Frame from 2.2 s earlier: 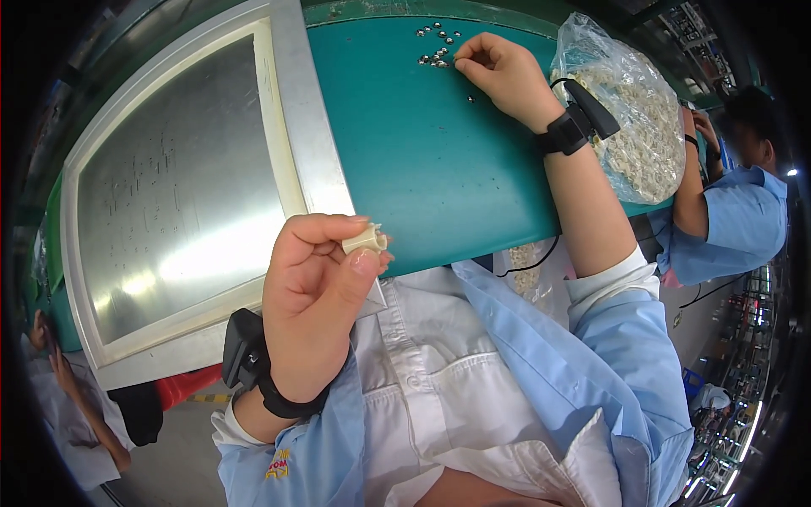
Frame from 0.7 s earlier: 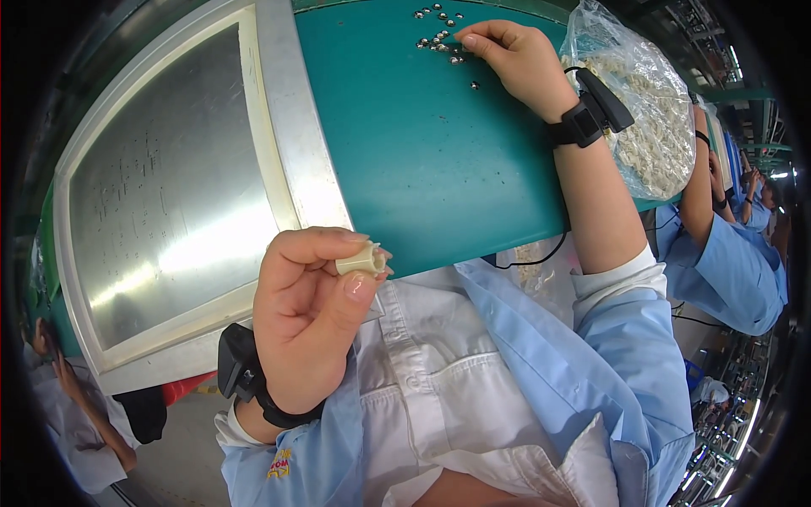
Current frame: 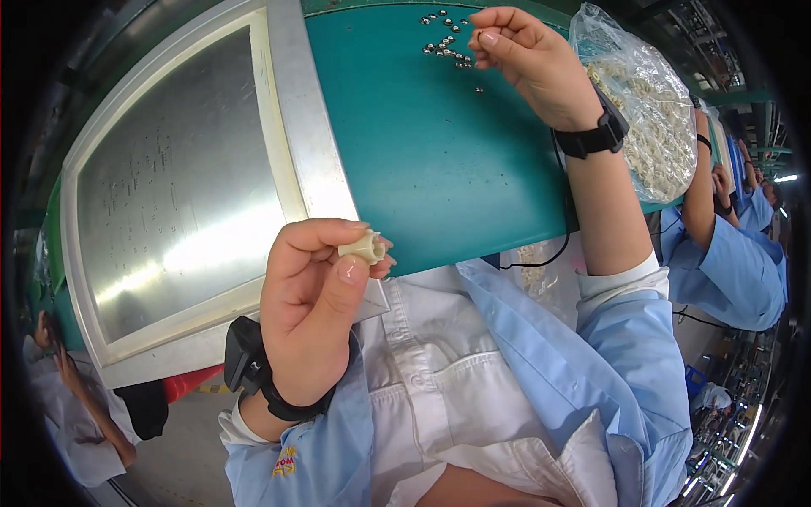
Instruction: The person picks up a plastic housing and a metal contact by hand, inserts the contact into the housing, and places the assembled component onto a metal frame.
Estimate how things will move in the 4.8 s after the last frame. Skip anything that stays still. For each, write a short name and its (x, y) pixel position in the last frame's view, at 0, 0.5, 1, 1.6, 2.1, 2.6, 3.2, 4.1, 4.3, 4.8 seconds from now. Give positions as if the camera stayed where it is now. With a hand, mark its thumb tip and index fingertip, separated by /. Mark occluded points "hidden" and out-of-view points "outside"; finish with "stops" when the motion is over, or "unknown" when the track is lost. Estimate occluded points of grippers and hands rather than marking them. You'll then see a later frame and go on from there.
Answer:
cream plastic housing: (363, 245) (359, 234) (345, 236) (356, 245) (360, 252) (341, 269) (245, 252) (267, 260) hidden hidden
small metal contact: (476, 41) (428, 151) (359, 229) (360, 242) (369, 255) (341, 267) (242, 248) hidden hidden hidden
right hand: (488, 30)/(481, 36) (442, 137)/(426, 131) (377, 229)/(364, 207) (370, 239)/(354, 216) (373, 249)/(361, 224) (398, 248)/(380, 230) (429, 166)/(423, 164) (639, 89)/(637, 76) (601, 104)/(604, 90) (571, 108)/(570, 83)

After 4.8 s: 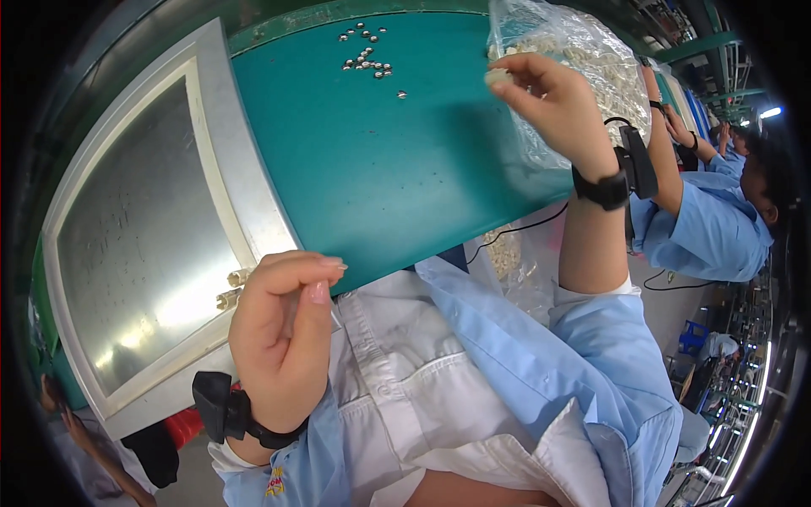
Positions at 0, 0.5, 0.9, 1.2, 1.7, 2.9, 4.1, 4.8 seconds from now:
cream plastic housing: (498, 79) (312, 270) (325, 272) (340, 287) (330, 292) (303, 284) (178, 324) (216, 312)
small metal contact: hidden hidden hidden (395, 66) (414, 83) (306, 274) (175, 320) hidden
left hand: (320, 289)/(325, 262) (302, 288)/(289, 244) (317, 286)/(300, 247) (339, 305)/(315, 261) (322, 308)/(315, 271) (292, 295)/(281, 272) (169, 332)/(147, 305) (202, 310)/(192, 282)
right hand: (496, 96)/(492, 72) (366, 171)/(351, 146) (402, 72)/(399, 64) (404, 65)/(404, 59) (429, 78)/(411, 76) (316, 281)/(309, 268) (374, 176)/(371, 174) (371, 160)/(363, 164)

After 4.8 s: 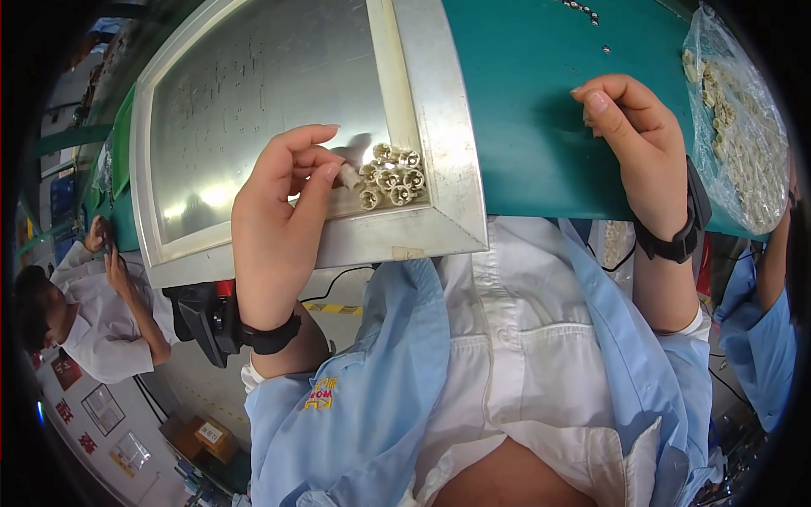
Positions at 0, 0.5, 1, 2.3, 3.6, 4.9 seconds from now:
cream plastic housing: hidden hidden hidden hidden (601, 108) (489, 166)
left hand: (332, 169)/(332, 134) (343, 191)/(352, 164) (332, 181)/(342, 161) (365, 147)/(371, 117) (507, 191)/(517, 148) (475, 192)/(480, 143)

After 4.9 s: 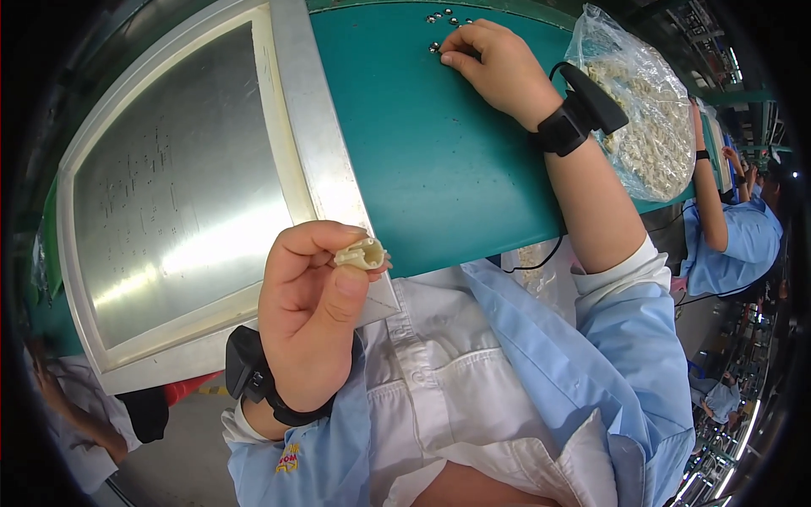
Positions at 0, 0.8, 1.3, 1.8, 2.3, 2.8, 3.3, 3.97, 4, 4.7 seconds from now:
cream plastic housing: (360, 255) (352, 243) (360, 228) (364, 244) (368, 258) (368, 264) (363, 256) (369, 266) (370, 268) (353, 257)
small metal contact: hidden (449, 77) (409, 188) (369, 229) (378, 249) (378, 254) (375, 249) (374, 252) (375, 254) (363, 253)
left hand: (352, 281)/(350, 235) (343, 268)/(342, 222) (343, 252)/(348, 208) (358, 263)/(346, 226) (362, 282)/(350, 245) (359, 288)/(346, 249) (353, 280)/(336, 243) (363, 290)/(347, 255) (364, 292)/(348, 257) (341, 281)/(328, 241)
right hand: (448, 54)/(450, 45) (459, 74)/(448, 69) (420, 189)/(407, 171) (388, 241)/(379, 222) (389, 258)/(384, 243) (391, 259)/(384, 248) (396, 249)/(403, 237) (385, 258)/(381, 239) (387, 262)/(382, 244) (382, 242)/(382, 235)

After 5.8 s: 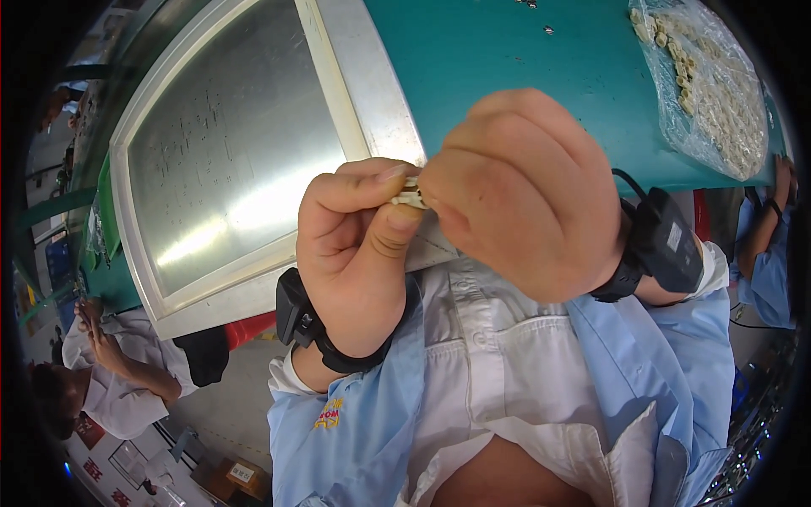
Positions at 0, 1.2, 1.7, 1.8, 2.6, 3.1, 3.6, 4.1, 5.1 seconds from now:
cream plastic housing: (408, 195) (404, 178) (390, 179) (399, 185) (396, 190) (399, 185) (401, 188) (395, 191) (464, 208)
small metal contact: (414, 189) (407, 171) (397, 174) (408, 181) (410, 182) (411, 183) (411, 188) (402, 192) (470, 201)
left hand: (405, 216)/(385, 187) (388, 202)/(363, 181) (374, 199)/(358, 172) (379, 204)/(365, 174) (385, 209)/(365, 184) (375, 199)/(368, 171) (373, 195)/(380, 166) (356, 191)/(377, 163) (454, 230)/(430, 207)
right hand: (454, 196)/(439, 167) (432, 170)/(418, 147) (432, 162)/(416, 150) (433, 175)/(419, 165) (429, 205)/(421, 178) (442, 187)/(438, 169) (437, 185)/(435, 174) (437, 185)/(429, 174) (500, 199)/(514, 201)

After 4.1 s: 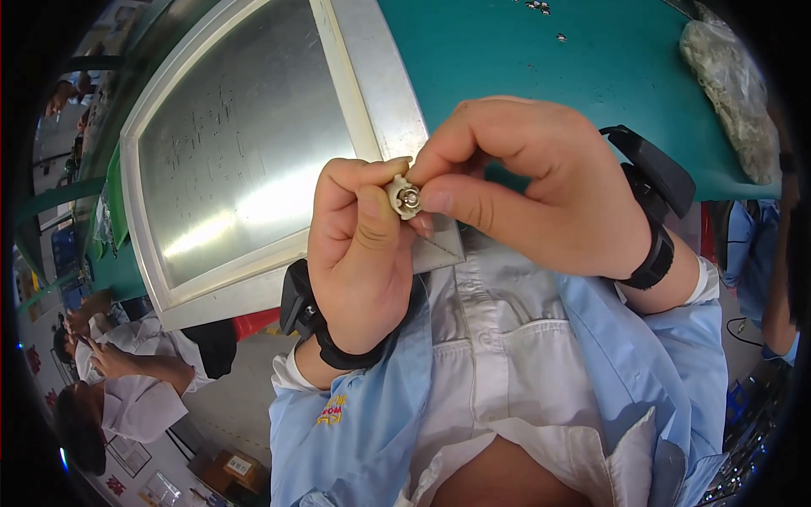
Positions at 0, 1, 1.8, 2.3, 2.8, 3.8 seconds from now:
cream plastic housing: (404, 198) (467, 216) (473, 256) (467, 262) (450, 247) (458, 193)
small metal contact: (411, 199) (473, 210) (478, 249) (478, 260) (464, 246) (469, 193)
left hand: (369, 197)/(388, 171) (457, 235)/(436, 214) (481, 291)/(459, 258) (481, 275)/(459, 274) (450, 270)/(425, 242) (441, 206)/(436, 184)
right hand: (443, 194)/(436, 184) (502, 208)/(513, 211) (496, 244)/(516, 248) (494, 250)/(516, 257) (487, 242)/(504, 242) (479, 209)/(478, 192)

